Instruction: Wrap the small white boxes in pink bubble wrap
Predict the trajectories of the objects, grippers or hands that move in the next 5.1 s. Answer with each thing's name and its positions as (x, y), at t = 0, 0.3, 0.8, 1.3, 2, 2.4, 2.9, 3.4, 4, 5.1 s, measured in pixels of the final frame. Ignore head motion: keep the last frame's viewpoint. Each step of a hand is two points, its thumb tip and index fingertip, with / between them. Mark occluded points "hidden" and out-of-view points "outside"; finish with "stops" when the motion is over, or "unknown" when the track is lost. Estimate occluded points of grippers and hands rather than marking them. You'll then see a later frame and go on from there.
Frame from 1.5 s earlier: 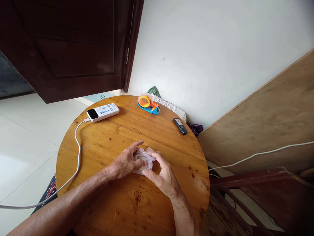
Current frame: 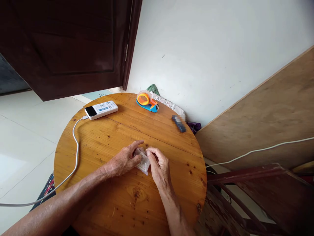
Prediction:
pink bubble wrap sheet: (142, 161) (142, 160) (140, 156) (140, 155) (140, 153) (141, 156) (139, 153) (141, 154) stops
left hand: (138, 157)/(143, 142) (138, 155)/(143, 143) (138, 151)/(142, 145) (138, 154)/(141, 140) (137, 154)/(141, 142) (137, 154)/(140, 141) (137, 153)/(140, 142) (133, 149)/(135, 137) (135, 152)/(137, 147) (136, 153)/(139, 148)
right hand: (148, 151)/(145, 153) (149, 152)/(144, 153) (146, 161)/(140, 155) (147, 160)/(141, 152) (147, 161)/(141, 158) (153, 158)/(148, 155) (147, 161)/(142, 159) (151, 155)/(152, 146) (150, 140)/(147, 146) (150, 136)/(149, 140)

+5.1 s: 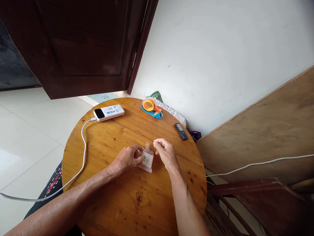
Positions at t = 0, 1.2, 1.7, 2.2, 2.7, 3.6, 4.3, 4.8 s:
left hand: (140, 158)/(143, 153) (142, 157)/(143, 153) (145, 157)/(143, 153) (144, 155)/(142, 153) (143, 155)/(143, 152) (143, 157)/(148, 154) (141, 161)/(149, 161) (141, 160)/(150, 159)
right hand: (155, 142)/(153, 145) (149, 156)/(144, 154) (146, 175)/(142, 163) (150, 172)/(149, 161) (151, 173)/(148, 163) (149, 169)/(147, 157) (148, 170)/(149, 158) (145, 169)/(149, 155)

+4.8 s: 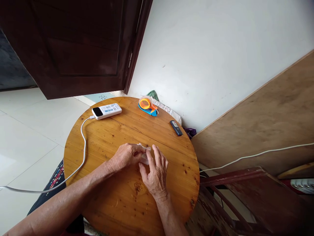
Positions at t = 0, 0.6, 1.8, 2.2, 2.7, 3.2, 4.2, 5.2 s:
pink bubble wrap sheet: (144, 155) (142, 153) (140, 166) (139, 167) (138, 162) (138, 160) (144, 152) (148, 150)
left hand: (138, 153)/(146, 153) (133, 146)/(136, 146) (142, 153)/(142, 155) (138, 151)/(136, 156) (141, 150)/(136, 152) (145, 147)/(138, 146) (139, 149)/(133, 150) (140, 141)/(136, 136)
right hand: (142, 161)/(145, 148) (151, 159)/(151, 153) (161, 138)/(157, 138) (154, 148)/(154, 137) (156, 142)/(157, 142) (151, 147)/(150, 152) (154, 144)/(157, 151) (158, 145)/(155, 154)

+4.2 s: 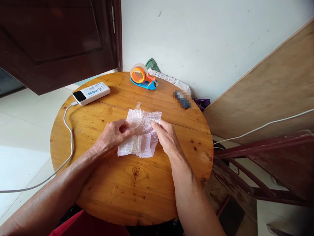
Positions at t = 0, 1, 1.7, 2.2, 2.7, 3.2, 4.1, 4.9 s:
pink bubble wrap sheet: (140, 134) (143, 131) (141, 130) (141, 137) (140, 137) (139, 139) (136, 140) (139, 137)
small white box: hidden hidden (140, 138) (140, 137) (183, 136) (184, 138) stops
left hand: (133, 131)/(127, 134) (130, 122)/(128, 117) (128, 135)/(133, 120) (139, 156)/(139, 120) (143, 154)/(141, 122) (143, 155)/(139, 122) (132, 145)/(130, 117) (136, 160)/(144, 142)
right hand: (152, 123)/(156, 131) (154, 123)/(153, 134) (139, 146)/(140, 128) (142, 144)/(138, 129) (184, 140)/(182, 129) (145, 153)/(140, 129) (149, 162)/(149, 132) (146, 153)/(151, 128)

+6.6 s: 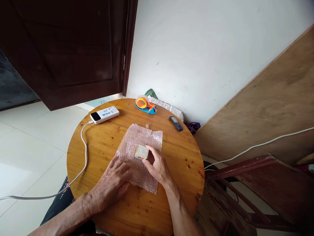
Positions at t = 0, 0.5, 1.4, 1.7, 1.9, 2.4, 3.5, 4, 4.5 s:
pink bubble wrap sheet: (139, 156) (143, 153) (146, 151) (144, 150) (142, 148) (139, 146) (149, 148) (148, 147) (140, 146)
left hand: (127, 180)/(135, 177) (131, 165)/(134, 169) (138, 152)/(143, 145) (137, 152)/(142, 147) (138, 152)/(142, 148) (126, 147)/(127, 140) (139, 159)/(140, 157) (136, 155)/(137, 155) (126, 149)/(125, 150)
right hand: (146, 159)/(144, 146) (150, 156)/(150, 143) (148, 155)/(151, 159) (154, 153)/(154, 155) (148, 158)/(144, 157) (141, 164)/(137, 151) (143, 165)/(145, 145) (149, 161)/(144, 155) (143, 162)/(139, 153)

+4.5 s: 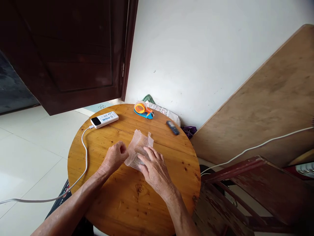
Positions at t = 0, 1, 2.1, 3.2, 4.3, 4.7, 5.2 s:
pink bubble wrap sheet: (138, 149) (145, 156) (145, 156) (140, 151) (142, 152) (144, 150) (146, 150)
left hand: (125, 153)/(124, 153) (137, 161)/(140, 164) (138, 166)/(143, 163) (141, 163)/(142, 156) (141, 164)/(146, 160) (141, 166)/(150, 160) (141, 164)/(146, 159)
right hand: (141, 164)/(137, 156) (155, 164)/(154, 162) (153, 164)/(153, 163) (144, 168)/(142, 150) (154, 154)/(155, 146) (143, 149)/(145, 146) (145, 152)/(144, 151)

